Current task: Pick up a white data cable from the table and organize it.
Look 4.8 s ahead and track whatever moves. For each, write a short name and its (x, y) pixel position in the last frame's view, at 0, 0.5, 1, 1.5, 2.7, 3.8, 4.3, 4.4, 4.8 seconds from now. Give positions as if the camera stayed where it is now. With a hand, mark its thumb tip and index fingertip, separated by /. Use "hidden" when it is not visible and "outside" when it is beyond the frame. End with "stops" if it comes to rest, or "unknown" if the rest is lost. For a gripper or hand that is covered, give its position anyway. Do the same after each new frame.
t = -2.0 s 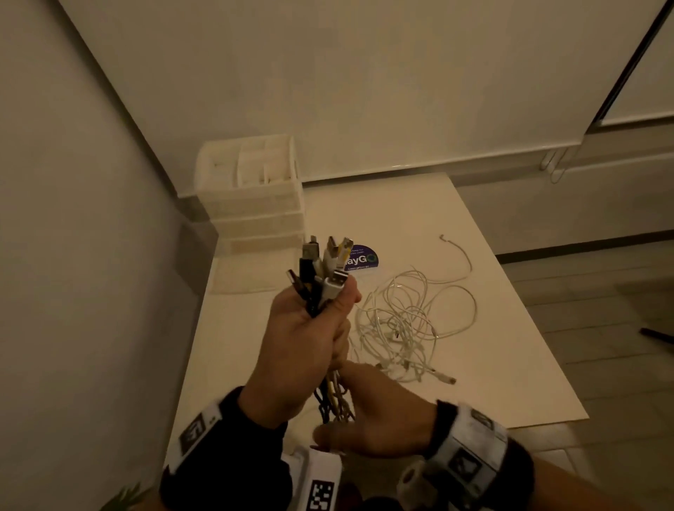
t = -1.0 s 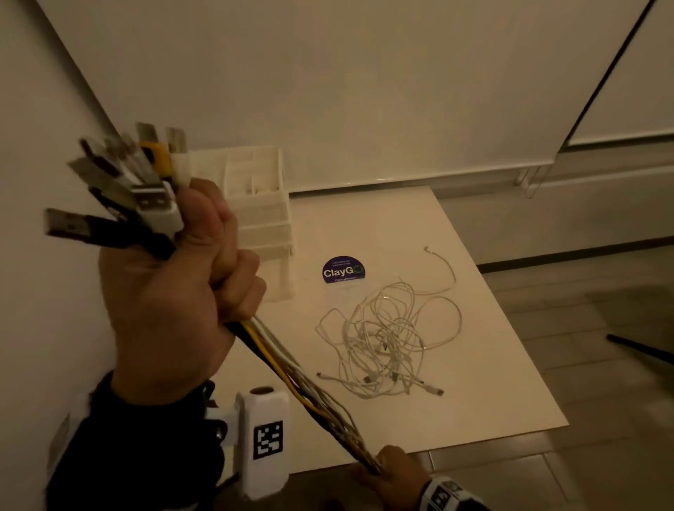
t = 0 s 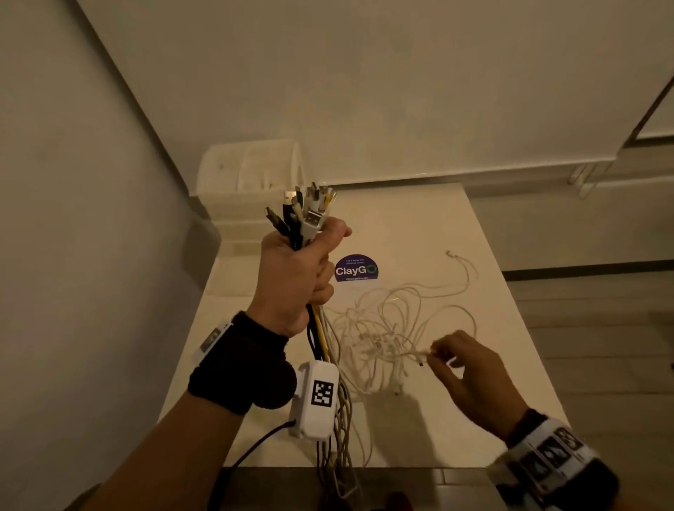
bundle of mixed-color cables: (317, 321) (329, 310) (302, 285) (231, 259) (250, 309) (264, 328) (202, 339) (197, 343) (217, 384)
white data cable: (400, 351) (376, 283) (329, 267) (302, 294) (319, 271) (324, 262) (321, 410) (345, 414) (277, 464)
left hand: (338, 222)/(346, 237) (343, 216)/(354, 224) (304, 192)/(310, 205) (183, 140)/(208, 170) (258, 207)/(257, 209) (274, 223)/(273, 216) (218, 235)/(234, 257) (208, 236)/(228, 257) (252, 278)/(271, 299)
right hand: (430, 359)/(434, 361) (366, 232)/(359, 219) (341, 269)/(342, 270) (364, 310)/(384, 338) (355, 294)/(377, 323) (348, 276)/(344, 289) unknown

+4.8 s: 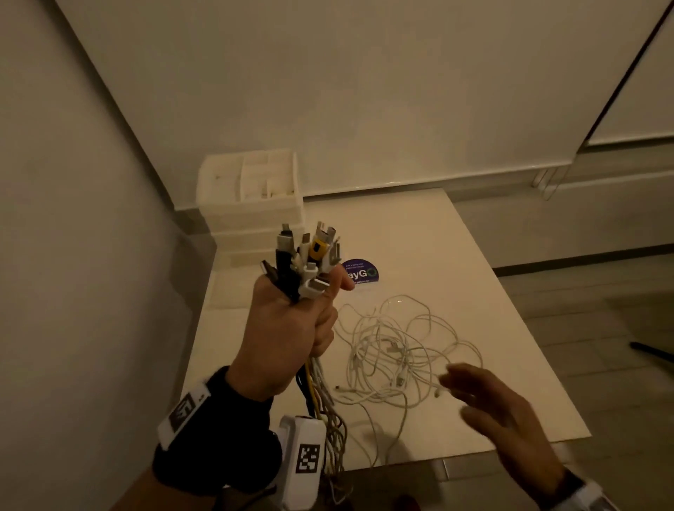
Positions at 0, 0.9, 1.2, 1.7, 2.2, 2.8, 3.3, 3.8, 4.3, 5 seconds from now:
bundle of mixed-color cables: (311, 374) (330, 355) (350, 331) (347, 311) (355, 309) (356, 318) (339, 303) (275, 270) (372, 279) (313, 281)
white data cable: (395, 437) (356, 407) (419, 391) (422, 385) (421, 376) hidden hidden hidden hidden hidden
white data cable: hidden (450, 335) (450, 335) (456, 323) (441, 272) (400, 281) (385, 261) (377, 274) (422, 286) (402, 249)
left hand: (335, 270)/(348, 290) (357, 244)/(354, 269) (356, 231)/(357, 255) (348, 209)/(355, 233) (357, 215)/(370, 219) (366, 229)/(375, 245) (321, 212)/(333, 235) (207, 160)/(233, 191) (406, 273)/(398, 258) (285, 179)/(296, 206)
right hand: (455, 397)/(444, 364) (331, 458)/(362, 470) (446, 429)/(419, 407) (456, 357)/(439, 358) (454, 203)/(435, 195) (370, 260)/(371, 276) (364, 295)/(366, 313) (391, 327)/(401, 344) (400, 274)/(380, 274) (410, 320)/(410, 329)

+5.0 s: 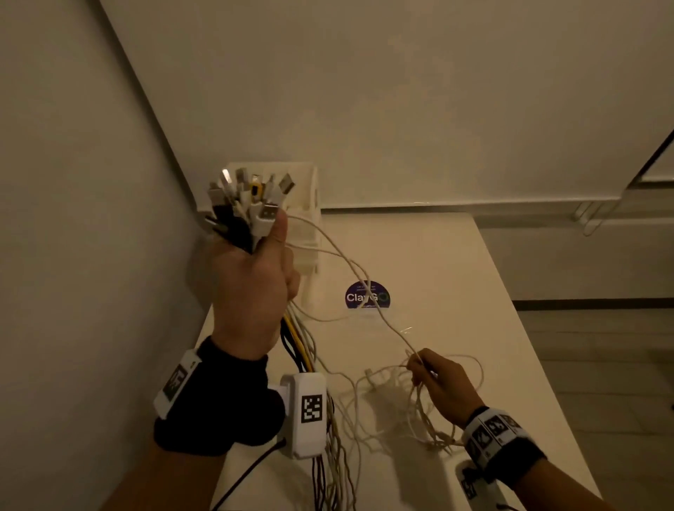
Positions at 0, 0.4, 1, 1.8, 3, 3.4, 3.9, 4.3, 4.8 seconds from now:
bundle of mixed-color cables: (295, 332) (291, 358) (356, 371) (301, 351) (293, 349) hidden hidden hidden (237, 423)
white data cable: (390, 325) (383, 328) (438, 346) (412, 315) (397, 334) hidden hidden hidden outside
left hand: (280, 215)/(283, 249) (299, 242)/(285, 234) (397, 287)/(406, 280) (284, 237)/(289, 264) (297, 234)/(292, 229) unknown
right hand: (414, 364)/(413, 374) (414, 346)/(406, 350) (415, 314)/(411, 324) (431, 335)/(427, 346) (415, 361)/(407, 372) unknown

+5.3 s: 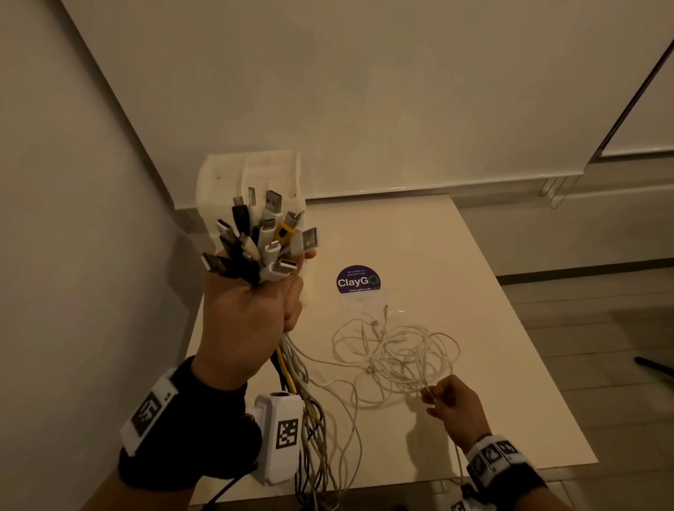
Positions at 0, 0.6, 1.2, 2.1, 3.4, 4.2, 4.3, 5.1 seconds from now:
bundle of mixed-color cables: (286, 356) (299, 330) (327, 342) (319, 385) (338, 357) (367, 319) (380, 310) (309, 271)
white data cable: (424, 385) (452, 361) (377, 413) (345, 439) hidden hidden hidden hidden
white data cable: hidden hidden (404, 363) (404, 363) (399, 354) (453, 307) (464, 295) (386, 298)
left hand: (297, 249)/(312, 267) (310, 230)/(325, 240) (346, 233)/(366, 248) (334, 271)/(351, 291) (334, 239)/(343, 259) (397, 225)/(392, 218) (414, 217)/(409, 218) (269, 154)/(285, 196)
right hand: (443, 406)/(442, 401) (444, 370)/(447, 362) (487, 452)/(476, 422) (318, 478)/(343, 497) (412, 346)/(406, 349) (454, 226)/(449, 231) (452, 208)/(443, 213) (401, 325)/(396, 348)

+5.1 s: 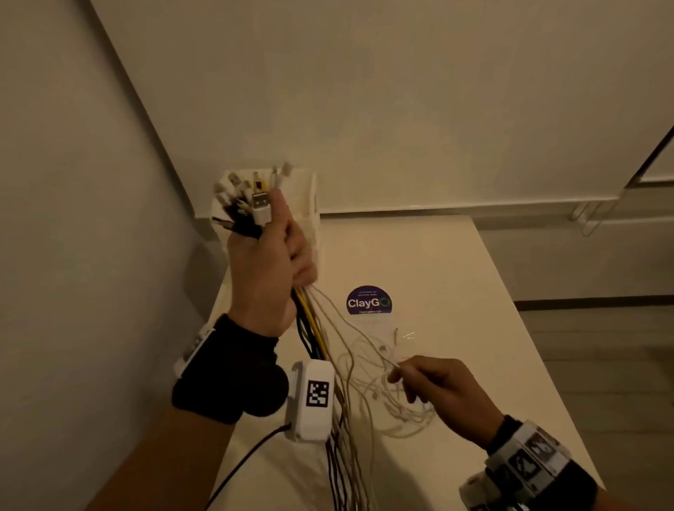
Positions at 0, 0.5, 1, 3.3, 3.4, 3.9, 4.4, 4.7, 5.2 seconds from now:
bundle of mixed-color cables: (305, 311) (360, 390) (312, 355) (291, 391) (304, 409) (285, 411) (307, 371) (305, 366) (333, 350)
white data cable: (379, 353) (412, 359) (391, 316) (358, 508) outside outside hidden hidden hidden
white data cable: hidden hidden hidden (398, 416) (398, 416) (398, 416) (398, 416) (398, 416) (409, 390)
left hand: (271, 189)/(284, 233) (428, 312)/(428, 296) (344, 242)/(340, 254) (329, 279)/(330, 306) (348, 300)/(339, 328) (307, 312)/(309, 341) (309, 267)/(316, 297) (305, 264)/(315, 292) (352, 250)/(367, 256)
right hand: (404, 365)/(398, 389) (426, 286)/(424, 317) (405, 321)/(396, 344) (411, 490)/(412, 404) (318, 426)/(316, 356) (258, 450)/(297, 473) (298, 508)/outside outside/(337, 509) (400, 382)/(418, 380)

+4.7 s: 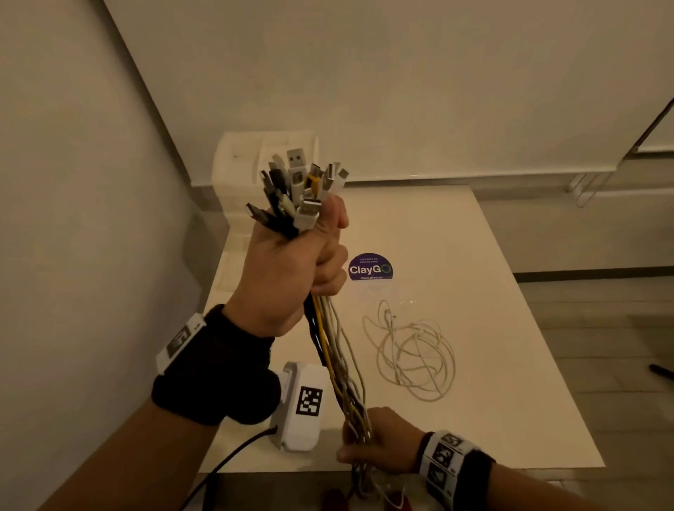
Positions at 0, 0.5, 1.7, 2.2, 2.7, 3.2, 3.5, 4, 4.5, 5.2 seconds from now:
bundle of mixed-color cables: (321, 314) (354, 293) (373, 298) (296, 309) (358, 361) (314, 332) (301, 326) (385, 351) (321, 299) (361, 326)
white data cable: (415, 358) (414, 344) (403, 275) (396, 339) (430, 334) (398, 294) (424, 289) (448, 335) (436, 259) (468, 276)
left hand: (333, 200)/(340, 231) (372, 195)/(386, 203) (375, 208)/(390, 234) (321, 205)/(304, 228) (421, 275)/(415, 287) (324, 232)/(320, 253) (304, 214)/(307, 232) (444, 260)/(437, 279) (315, 195)/(315, 222) (392, 243)/(396, 250)
right hand: (337, 452)/(347, 449) (403, 340)/(420, 339) (395, 293)/(378, 269) (438, 349)/(462, 384) (419, 281)/(436, 313) (423, 312)/(409, 333) (442, 319)/(450, 349) (457, 257)/(455, 288) (479, 302)/(455, 317) (461, 285)/(446, 309)

